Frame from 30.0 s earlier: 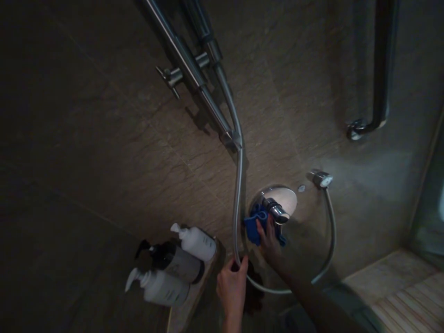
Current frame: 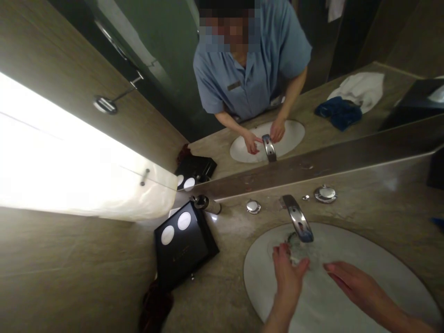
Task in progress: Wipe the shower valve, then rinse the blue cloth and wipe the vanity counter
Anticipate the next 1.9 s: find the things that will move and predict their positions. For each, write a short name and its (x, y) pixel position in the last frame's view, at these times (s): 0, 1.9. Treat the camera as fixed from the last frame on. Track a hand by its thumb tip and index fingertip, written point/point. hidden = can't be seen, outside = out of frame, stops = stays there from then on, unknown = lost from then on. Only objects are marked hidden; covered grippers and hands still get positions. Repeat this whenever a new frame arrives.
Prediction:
clear drinking glass: (298, 252) (227, 223)
left hand: (307, 261)/(292, 248) (294, 236)/(309, 246)
right hand: (329, 273)/(321, 268) (309, 259)/(302, 245)

